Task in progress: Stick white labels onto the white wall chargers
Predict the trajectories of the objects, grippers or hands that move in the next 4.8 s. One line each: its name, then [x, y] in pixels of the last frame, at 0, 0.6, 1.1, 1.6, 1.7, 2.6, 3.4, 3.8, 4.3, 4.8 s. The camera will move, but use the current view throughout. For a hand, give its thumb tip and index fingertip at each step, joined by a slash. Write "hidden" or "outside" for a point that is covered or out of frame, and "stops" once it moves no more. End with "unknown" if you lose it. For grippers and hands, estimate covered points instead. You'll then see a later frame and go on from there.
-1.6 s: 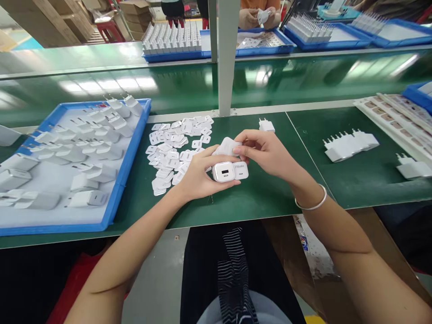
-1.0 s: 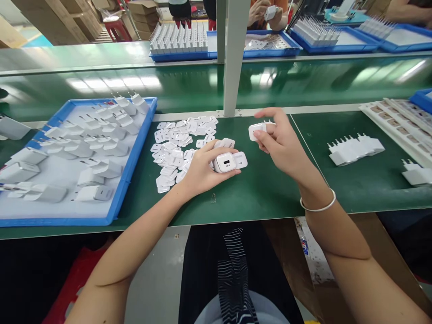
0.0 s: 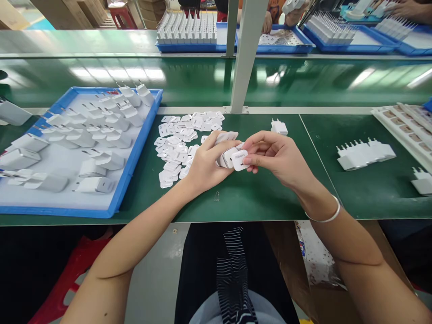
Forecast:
bunch of white wall chargers: [231, 157] [231, 161] [233, 164] [233, 164] [233, 164] [234, 163] [192, 180] [139, 187] hidden hidden
small stack of white labels: [227, 137] [230, 140] [232, 143] [232, 143] [231, 144] [230, 145] [176, 156] hidden hidden hidden
white printed label: [240, 160] [236, 161] [236, 164] [236, 164] [236, 164] [234, 162] [191, 181] hidden hidden hidden
left hand: [241, 161]/[243, 146] [241, 161]/[245, 150] [240, 162]/[246, 151] [243, 162]/[246, 153] [243, 164]/[245, 153] [242, 166]/[243, 159] [188, 177]/[193, 163] [125, 203]/[141, 194] unknown
right hand: [241, 164]/[244, 152] [236, 164]/[244, 157] [235, 167]/[245, 148] [232, 163]/[245, 151] [231, 163]/[245, 151] [227, 173]/[238, 152] [255, 133]/[261, 141] [240, 150]/[246, 156] [238, 150]/[243, 156] [320, 142]/[332, 137]

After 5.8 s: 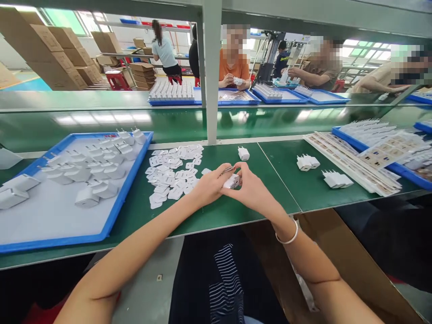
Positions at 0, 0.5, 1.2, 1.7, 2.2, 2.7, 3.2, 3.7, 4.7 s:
bunch of white wall chargers: [232, 182] [216, 185] [211, 180] [208, 177] [210, 181] stops
small stack of white labels: [228, 170] [211, 170] [205, 165] [198, 161] stops
white printed label: hidden [214, 169] [225, 159] [217, 161] [213, 170] stops
left hand: [226, 183]/[235, 171] [221, 191]/[223, 179] [218, 187]/[217, 174] [215, 180]/[212, 166] [214, 179]/[213, 165] [212, 177]/[213, 165] [212, 179]/[214, 166] [213, 179]/[215, 166] [217, 182]/[215, 167]
right hand: [223, 190]/[231, 172] [211, 167]/[214, 170] [223, 160]/[219, 157] [220, 163]/[216, 158] [215, 169]/[218, 167] [213, 170]/[217, 163] [213, 171]/[218, 162] [213, 171]/[218, 165] [208, 182]/[210, 164]

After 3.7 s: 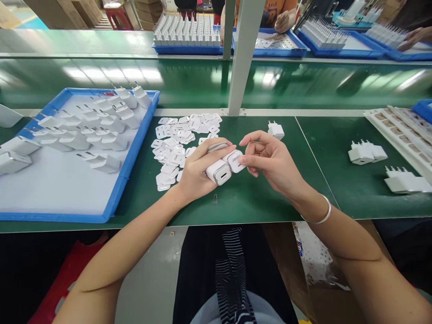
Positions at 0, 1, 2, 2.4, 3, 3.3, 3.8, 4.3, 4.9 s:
bunch of white wall chargers: [225, 167] [226, 164] [226, 164] [227, 165] [222, 159] [222, 159] [224, 161] [224, 161] [229, 160]
white printed label: [236, 161] [236, 159] [237, 160] [237, 162] [232, 150] [231, 150] [232, 153] [234, 155] [238, 156]
white printed label: hidden hidden [242, 143] [246, 145] [228, 159] [223, 162] [223, 166] [220, 165] [224, 164]
left hand: [233, 167]/[240, 151] [240, 172]/[239, 151] [238, 175]/[239, 156] [236, 172]/[238, 156] [227, 160]/[229, 144] [227, 159]/[229, 144] [228, 160]/[231, 145] [235, 163]/[234, 146] [235, 163]/[237, 145]
right hand: [238, 160]/[244, 149] [229, 175]/[235, 148] [244, 144]/[245, 137] [247, 146]/[251, 144] [233, 160]/[240, 166] [228, 163]/[237, 169] [225, 168]/[240, 173] [223, 167]/[245, 158] [215, 179]/[230, 148]

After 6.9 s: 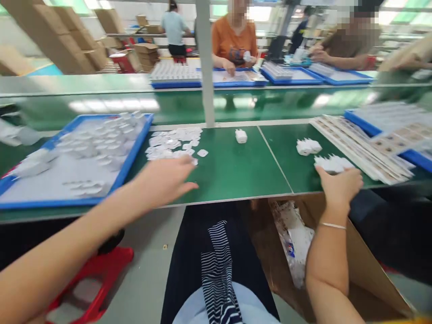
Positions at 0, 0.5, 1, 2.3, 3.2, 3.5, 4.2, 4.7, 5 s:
bunch of white wall chargers: [333, 165] [221, 157] [200, 155] [193, 151] [191, 151] [191, 152] [191, 153] stops
small stack of white labels: hidden hidden [198, 145] [191, 138] [189, 138] [189, 138] [191, 139] stops
white printed label: hidden hidden hidden [206, 139] [198, 147] stops
right hand: [319, 168]/[345, 167] [214, 165]/[224, 149] [198, 152]/[207, 146] [207, 141]/[208, 144] [199, 149]/[204, 144] [199, 151]/[203, 141] [198, 151]/[205, 144] [197, 148]/[207, 146] [195, 148]/[207, 145]

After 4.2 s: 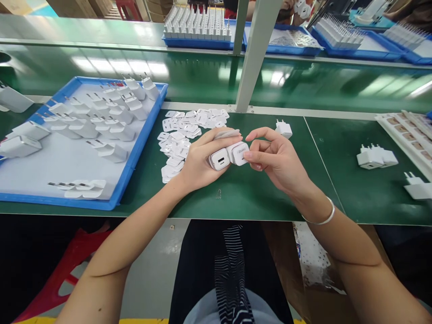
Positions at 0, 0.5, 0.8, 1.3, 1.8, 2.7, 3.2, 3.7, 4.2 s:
bunch of white wall chargers: [227, 157] [229, 156] [229, 156] [237, 172] [230, 157] [231, 155] [231, 156] [232, 157] [233, 159]
small stack of white labels: [227, 133] [228, 134] [227, 134] [238, 149] [227, 138] [227, 135] [227, 136] [228, 138] [231, 141]
white printed label: [240, 153] [240, 152] [239, 152] [248, 173] [240, 157] [242, 147] [242, 148] [241, 150] [241, 151]
white printed label: hidden hidden hidden [243, 149] [244, 145] [229, 157] [229, 158] [228, 161] [230, 162]
left hand: [238, 159]/[246, 142] [240, 160]/[244, 142] [240, 162]/[243, 142] [243, 178]/[255, 167] [238, 167]/[244, 151] [239, 157]/[244, 142] [238, 157]/[244, 142] [238, 157]/[245, 145] [236, 158]/[245, 147]
right hand: [242, 158]/[249, 143] [242, 153]/[251, 147] [239, 152]/[250, 145] [241, 144]/[246, 149] [249, 146]/[243, 149] [233, 158]/[244, 168] [231, 159]/[244, 168] [228, 161]/[245, 173] [234, 163]/[246, 174]

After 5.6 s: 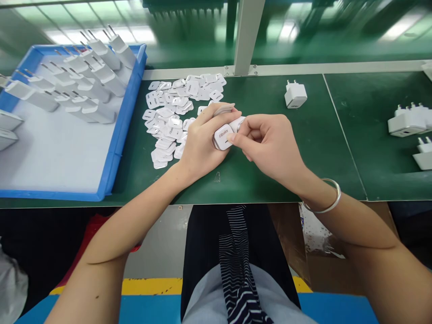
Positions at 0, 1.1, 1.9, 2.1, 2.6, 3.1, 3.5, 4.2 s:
bunch of white wall chargers: [229, 133] [235, 140] [147, 153] [122, 157] [53, 167] stops
bunch of white wall chargers: [410, 121] [410, 121] [410, 121] [410, 121] [397, 111] [248, 111] [231, 112] [250, 146]
small stack of white labels: [224, 110] [229, 112] hidden hidden hidden hidden [222, 90] [247, 119]
white printed label: [238, 124] [248, 136] hidden hidden hidden hidden hidden hidden
right hand: [229, 137]/[249, 151] [217, 145]/[221, 112] [282, 110]/[279, 100] [370, 114]/[372, 107] [373, 101]/[411, 89] [240, 127]/[243, 84] [246, 108]/[239, 99] [257, 101]/[259, 110]

